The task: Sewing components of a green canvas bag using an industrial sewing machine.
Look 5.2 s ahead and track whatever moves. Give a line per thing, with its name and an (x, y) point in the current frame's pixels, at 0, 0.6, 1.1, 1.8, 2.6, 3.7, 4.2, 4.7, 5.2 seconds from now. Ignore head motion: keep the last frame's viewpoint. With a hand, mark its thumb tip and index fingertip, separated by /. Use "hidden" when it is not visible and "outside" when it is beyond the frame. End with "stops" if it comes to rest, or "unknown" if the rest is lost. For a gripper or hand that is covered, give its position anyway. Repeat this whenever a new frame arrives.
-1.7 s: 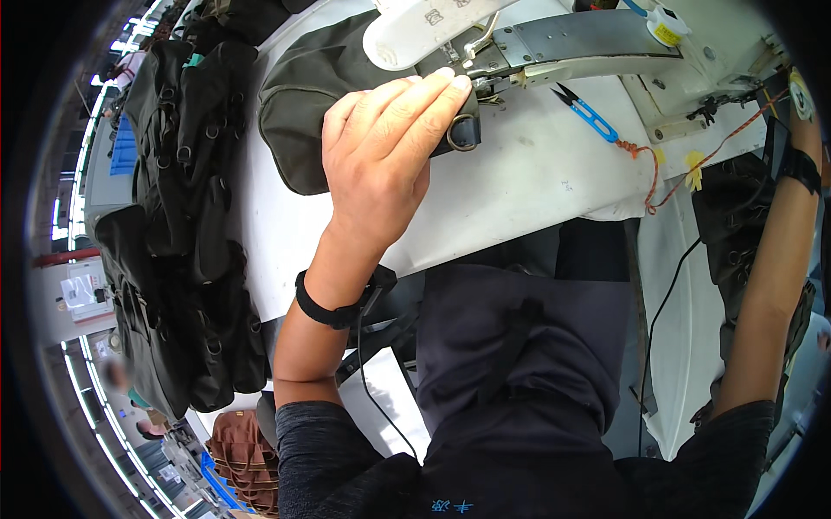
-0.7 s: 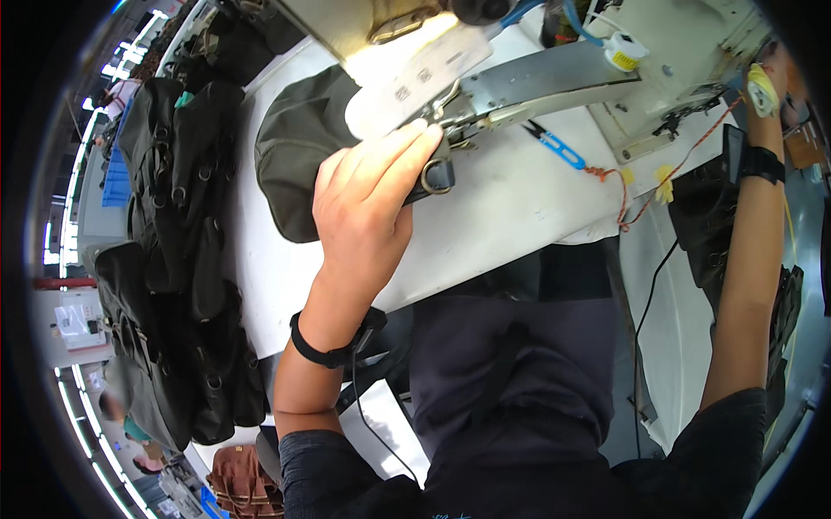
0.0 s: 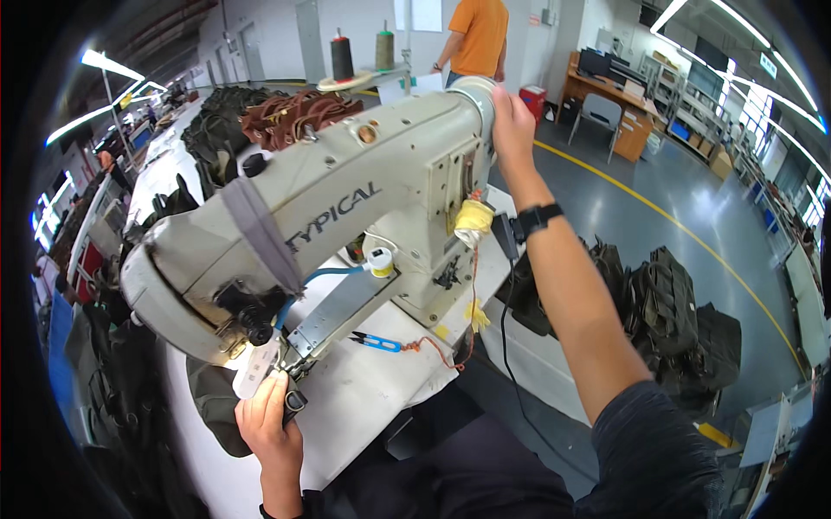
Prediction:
green canvas bag: (223, 402) (224, 391) (228, 386) (240, 403) (236, 396) (235, 388) (238, 386) (246, 391) (240, 381)
sewing machine handwheel: (475, 101) (401, 187) hidden hidden hidden hidden hidden hidden hidden
left hand: (277, 409)/(280, 379) (288, 388)/(276, 373) (285, 384)/(270, 367) (297, 406)/(286, 385) (292, 380)/(279, 380) (271, 368)/(263, 365) (290, 398)/(281, 377) (284, 404)/(284, 381) (287, 395)/(280, 369)
right hand: (495, 89)/(492, 89) (339, 335)/(335, 329) (284, 341)/(292, 331) (304, 398)/(288, 384) (299, 375)/(289, 371) (297, 371)/(293, 370) (305, 383)/(300, 383) (299, 378)/(296, 385) (298, 354)/(297, 368)

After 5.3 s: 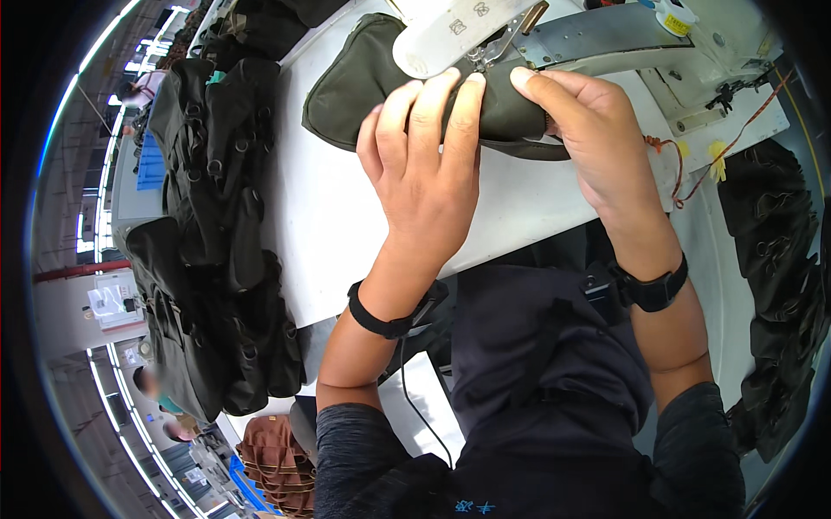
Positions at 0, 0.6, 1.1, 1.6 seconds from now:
green canvas bag: (390, 88) (388, 78) (380, 76) (378, 71)
hinged metal seam guide: (515, 31) (516, 28) (501, 42) (501, 48)
left hand: (464, 134)/(480, 87) (455, 110)/(483, 86) stops
right hand: (523, 74)/(508, 100) (537, 35)/(522, 48) (516, 67)/(513, 56) (518, 64)/(515, 66)

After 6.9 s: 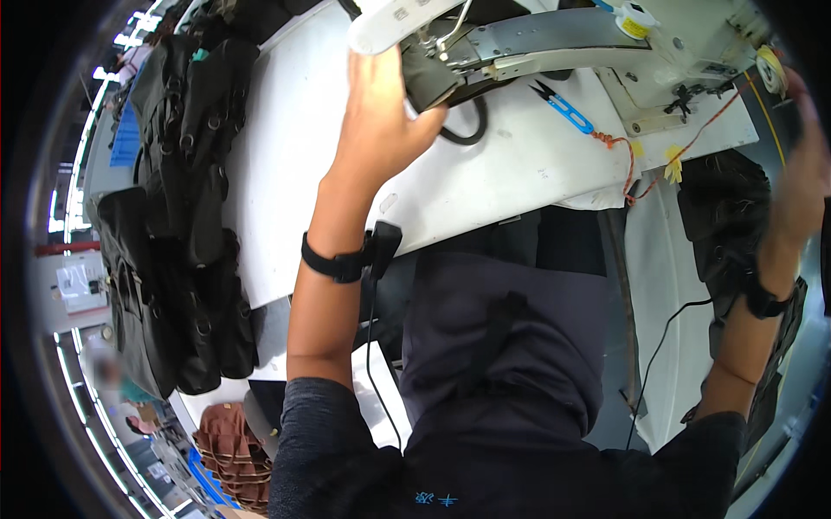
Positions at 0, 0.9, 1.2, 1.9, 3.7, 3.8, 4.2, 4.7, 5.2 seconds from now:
green canvas bag: (426, 71) (429, 67) (443, 80) (424, 56) (425, 45) (422, 42) (426, 49) stops
hinged metal seam guide: (454, 29) (491, 14) (484, 18) stops
left hand: (435, 92)/(414, 23) (407, 84)/(426, 62) (424, 94)/(439, 69) (428, 103)/(438, 70) (433, 74)/(432, 62) (435, 72)/(436, 61) (422, 74)/(421, 61) (433, 81)/(434, 68) (429, 90)/(444, 73)

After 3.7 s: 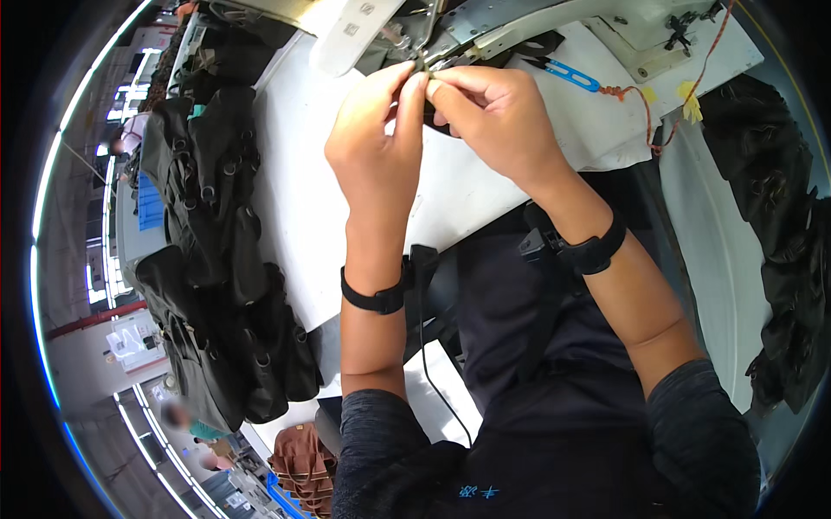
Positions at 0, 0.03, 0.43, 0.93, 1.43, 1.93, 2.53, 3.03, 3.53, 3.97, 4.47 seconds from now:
green canvas bag: (396, 54) (393, 53) (399, 57) (395, 54) (396, 59) (397, 65) (395, 64) (384, 69) (356, 54) (358, 49) (345, 48)
left hand: (413, 79)/(408, 68) (415, 77)/(412, 66) (404, 82)/(399, 70) (416, 86)/(413, 73) (416, 95)/(422, 76) (428, 102)/(431, 79) (428, 107)/(424, 78) (414, 102)/(418, 84) (412, 95)/(414, 76) (410, 78)/(410, 65) (404, 78)/(407, 67)
right hand: (437, 88)/(455, 112) (439, 87)/(457, 110) (440, 90)/(465, 114) (441, 90)/(468, 112) (442, 89)/(469, 118) (447, 88)/(440, 113) (443, 79)/(448, 112) (439, 79)/(435, 99) (445, 74)/(430, 94) (456, 43)/(445, 56) (452, 24)/(442, 46)

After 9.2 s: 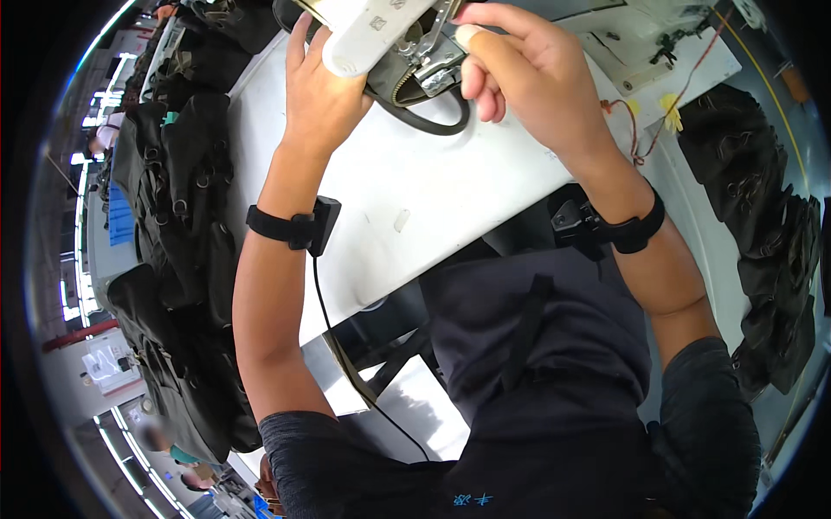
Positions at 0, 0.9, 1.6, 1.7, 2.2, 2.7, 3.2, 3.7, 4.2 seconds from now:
green canvas bag: (390, 75) (312, 103) (291, 125) (292, 132) (399, 231) (412, 234) (420, 227) (412, 226) (428, 222)
hinged metal seam guide: (443, 22) (443, 2) stops
left hand: (360, 75)/(376, 34) (270, 154)/(267, 138) (225, 135)/(210, 132) (220, 105)/(198, 103) (303, 177)/(291, 160) (383, 87)/(389, 80) (400, 68)/(408, 62) (386, 85)/(384, 80) (393, 85)/(397, 81)
right hand: (469, 32)/(452, 36) (424, 37)/(414, 55) (418, 124)/(405, 123) (421, 119)/(400, 136) (472, 111)/(435, 154) unknown

